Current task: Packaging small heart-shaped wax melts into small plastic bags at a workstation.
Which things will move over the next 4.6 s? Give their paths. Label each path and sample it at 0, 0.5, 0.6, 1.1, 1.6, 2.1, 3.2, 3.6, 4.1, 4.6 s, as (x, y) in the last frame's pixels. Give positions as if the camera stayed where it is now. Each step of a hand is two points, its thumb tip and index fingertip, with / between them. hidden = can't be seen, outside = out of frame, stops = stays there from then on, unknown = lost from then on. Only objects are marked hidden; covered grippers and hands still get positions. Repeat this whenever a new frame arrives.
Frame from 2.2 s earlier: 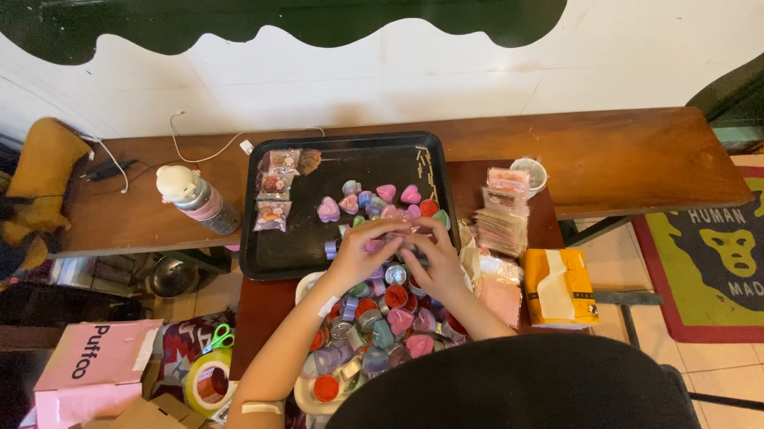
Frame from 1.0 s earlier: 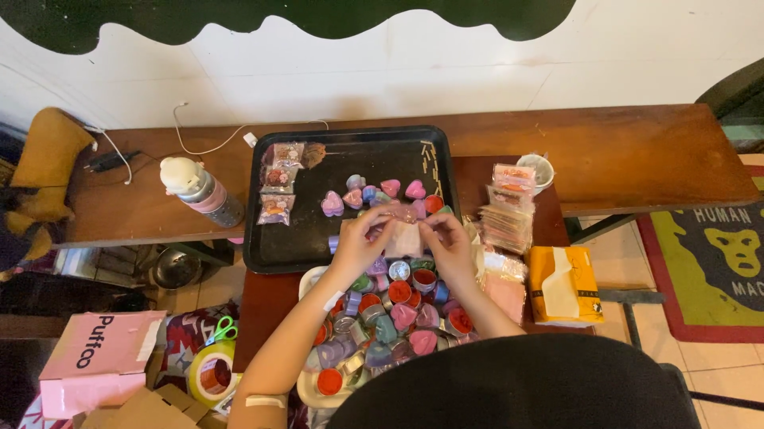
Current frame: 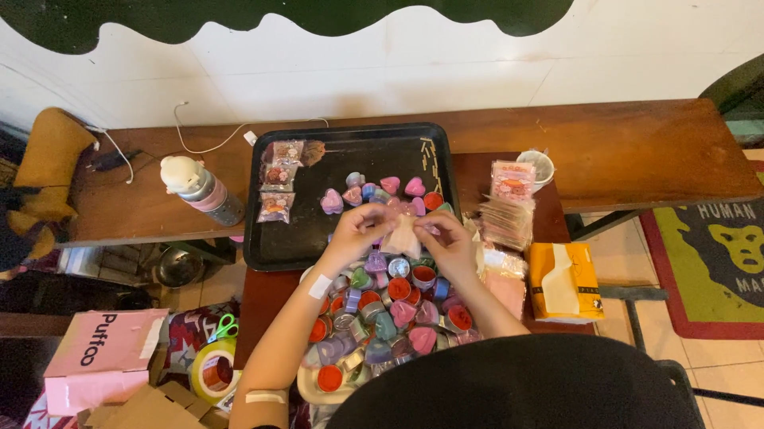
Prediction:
small pink printed plastic bag: (401, 234) (387, 228) (329, 218) (274, 236) (281, 238) stops
white tissue: (477, 250) (477, 250) (477, 250) (477, 250) (477, 250) (486, 244) (491, 225) (411, 233) (373, 220) (364, 201)
teal heart wax melt: (445, 210) (445, 210) (445, 210) (445, 210) (445, 210) (445, 210) (445, 210) (445, 210) (440, 208) (427, 215)
left hand: (391, 225)/(396, 216) (371, 225)/(370, 198) (330, 219)/(324, 194) (300, 240)/(276, 213) (299, 246)/(304, 230) (463, 257)/(472, 243) (474, 224)/(479, 216) (383, 218)/(383, 208) (339, 213)/(346, 204) (350, 209)/(354, 203)
right hand: (417, 231)/(417, 222) (427, 223)/(426, 215) (430, 223)/(428, 215) (419, 228)/(418, 221) (422, 265)/(417, 245) (504, 287)/(506, 271) (487, 281)/(490, 268) (462, 322)/(455, 290) (450, 218)/(434, 192) (421, 226)/(433, 199)

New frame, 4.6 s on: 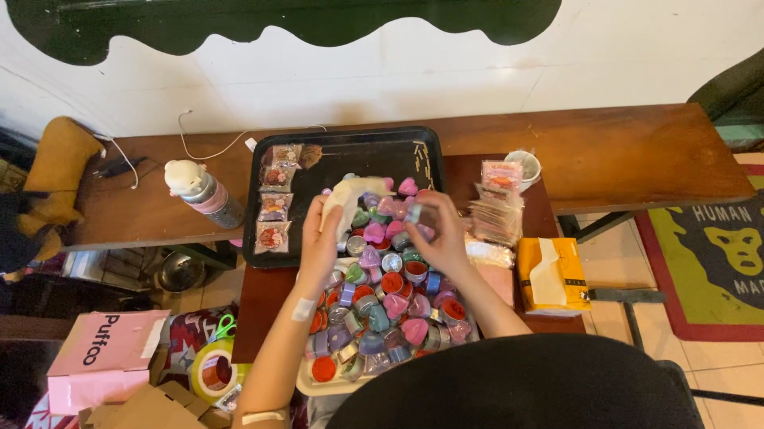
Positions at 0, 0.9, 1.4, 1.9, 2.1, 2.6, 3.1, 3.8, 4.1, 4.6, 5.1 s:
white tissue: (350, 198) (379, 240) (379, 239) (362, 262) (363, 264) (370, 253) (380, 255) hidden hidden hidden (345, 260)
teal heart wax melt: (413, 213) (399, 228) (394, 228) (393, 234) (392, 235) (441, 221) (439, 217) (439, 217) (439, 217) (439, 217) hidden
small pink printed plastic bag: (497, 281) (497, 281) (497, 281) (497, 281) (497, 281) hidden hidden (501, 264) (506, 243) (500, 218) (381, 215)
left hand: (340, 208)/(344, 203) (382, 237)/(388, 226) (374, 223)/(379, 218) (379, 241)/(373, 218) (392, 255)/(387, 223) (352, 240)/(370, 225) (379, 247)/(388, 239) (476, 265)/(475, 263) (474, 262)/(472, 261) (481, 262)/(483, 249) (370, 219)/(372, 222)
right hand: (407, 224)/(418, 198) (385, 253)/(390, 225) (389, 242)/(396, 219) (396, 250)/(391, 220) (396, 253)/(393, 217) (457, 228)/(440, 203) (484, 259)/(479, 224) (507, 250)/(510, 237) (525, 235)/(527, 222) (524, 217)/(526, 211) (420, 223)/(411, 205)

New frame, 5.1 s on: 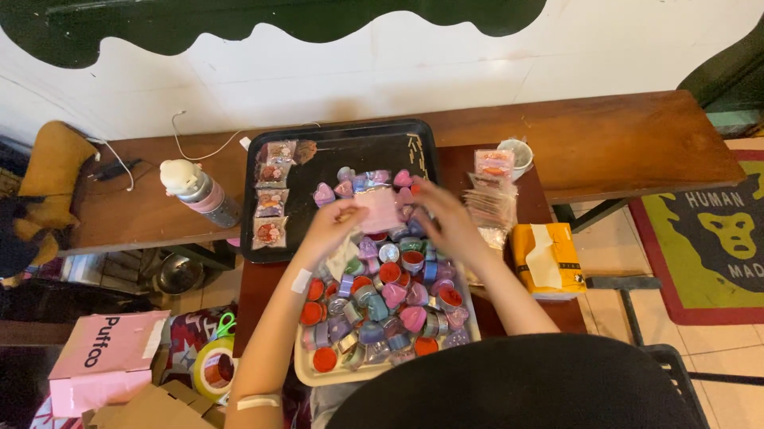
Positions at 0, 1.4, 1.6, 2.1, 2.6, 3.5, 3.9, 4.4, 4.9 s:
white tissue: (343, 254) hidden hidden hidden (358, 252) (357, 247) (358, 246) (356, 248) (352, 242)
small pink printed plastic bag: (377, 209) (370, 226) (372, 228) (380, 234) (378, 238) (381, 234) (381, 236) (383, 248) (382, 245)
left hand: (367, 213)/(369, 216) (368, 237)/(361, 232) (371, 241)/(366, 235) (379, 243)/(377, 234) (386, 255)/(384, 235) (385, 252)/(383, 231) (384, 250)/(384, 228) (382, 246)/(390, 232) (378, 238)/(383, 221)
right hand: (417, 215)/(407, 197) (400, 237)/(397, 224) (399, 242)/(397, 231) (407, 232)/(399, 234) (401, 246)/(410, 240) (393, 251)/(397, 230) (394, 251)/(405, 242) (395, 250)/(402, 238) (401, 243)/(401, 231)

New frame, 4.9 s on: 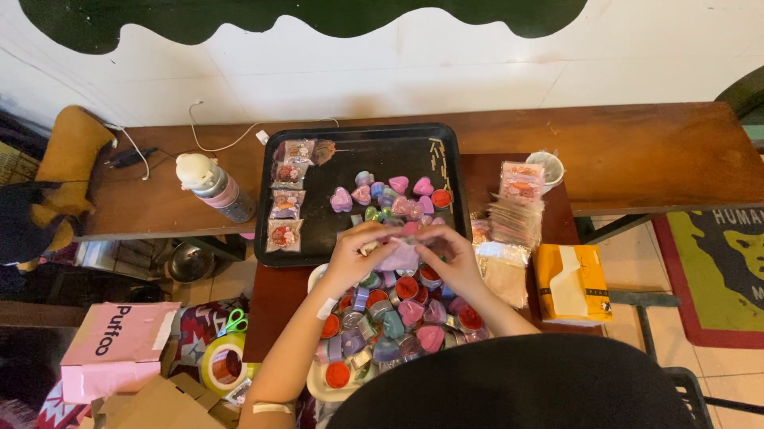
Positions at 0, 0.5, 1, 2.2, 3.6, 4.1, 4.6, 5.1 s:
white tissue: (368, 248) (365, 248) (364, 249) hidden (306, 151) (318, 198) hidden hidden
small pink printed plastic bag: (400, 255) (398, 253) (404, 258) (417, 238) (333, 152) stops
left hand: (394, 246)/(400, 228) (388, 242)/(397, 232) (387, 247)/(396, 236) (419, 271)/(415, 226) (336, 176)/(333, 157) (335, 191)/(333, 183) (354, 238)/(344, 217) (333, 242)/(331, 216)
right hand: (418, 251)/(418, 239) (418, 251)/(420, 230) (425, 249)/(425, 250) (433, 237)/(439, 228) (420, 241)/(432, 247) (437, 249)/(437, 244) (494, 281)/(493, 272) (471, 268)/(473, 247)

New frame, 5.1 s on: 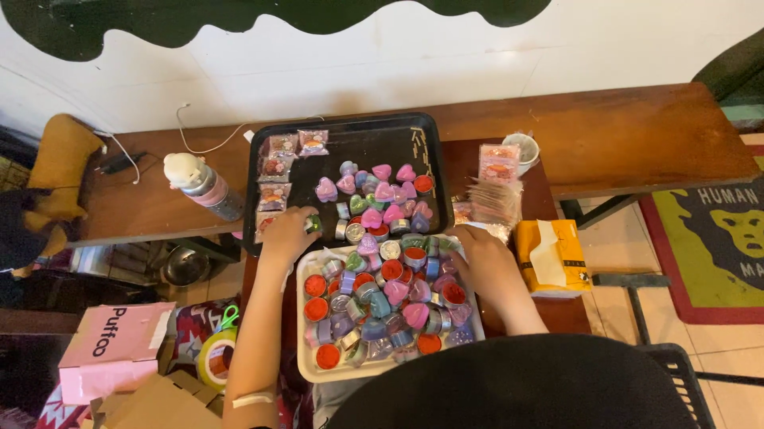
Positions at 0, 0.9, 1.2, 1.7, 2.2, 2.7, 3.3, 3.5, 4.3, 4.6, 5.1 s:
white tissue: hidden (361, 226) (373, 238) (387, 241) (376, 245) (386, 237) (381, 237) (377, 231) (366, 229) (374, 231) (461, 268)
shiny green heart wax melt: (313, 224) (392, 234) (393, 239) (395, 236) (392, 241) (403, 218) (399, 227) (406, 223) (387, 225) (396, 228) hidden
small pale printed plastic bag: (487, 262) (487, 262) (487, 262) (487, 262) (487, 262) (487, 262) (487, 262) (487, 262) (486, 251) (485, 248) (481, 232)
left hand: (317, 236)/(314, 211) (366, 230)/(362, 193) (370, 226)/(394, 204) (385, 237)/(398, 228) (375, 235)/(385, 221) (395, 253)/(393, 201) (393, 248)/(392, 211) (387, 241)/(389, 205) (393, 243)/(383, 211) (396, 247)/(388, 211) (473, 294)/(472, 267)
right hand: (448, 252)/(450, 233) (394, 247)/(400, 226) (390, 252)/(397, 227) (393, 250)/(401, 229) (390, 255)/(395, 230) (409, 231)/(415, 208) (403, 241)/(411, 216) (404, 238)/(415, 220) (462, 263)/(466, 231) (487, 269)/(489, 261) (495, 237)/(497, 236)

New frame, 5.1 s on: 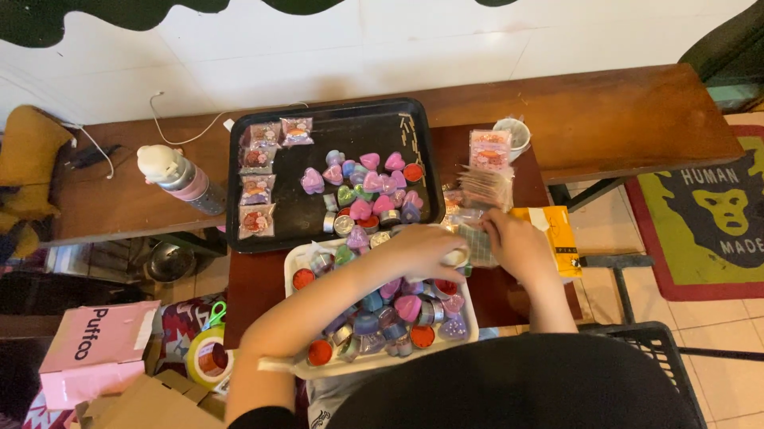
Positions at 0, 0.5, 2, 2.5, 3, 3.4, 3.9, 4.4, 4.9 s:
white tissue: (452, 256) (472, 241) (342, 228) (315, 212) (333, 227) hidden hidden hidden hidden
shiny green heart wax melt: hidden hidden (372, 221) (382, 208) (372, 228) (386, 213) (379, 214) stops
small pale printed plastic bag: (473, 219) (475, 192) (368, 204) (335, 191) (357, 213) stops
left hand: (466, 282)/(464, 255) (475, 263)/(458, 244) (364, 236)/(363, 224) (331, 202)/(330, 189) (346, 221)/(349, 207) (350, 225)/(349, 213) (349, 223)/(355, 214) (350, 224)/(362, 206) (355, 230)/(363, 211)
right hand: (487, 224)/(489, 223) (485, 180)/(486, 178) (387, 233)/(383, 215) (393, 221)/(388, 206) (384, 241)/(379, 223) (397, 226)/(393, 208) (393, 225)/(393, 217) (393, 223)/(393, 218) (391, 228)/(393, 225)

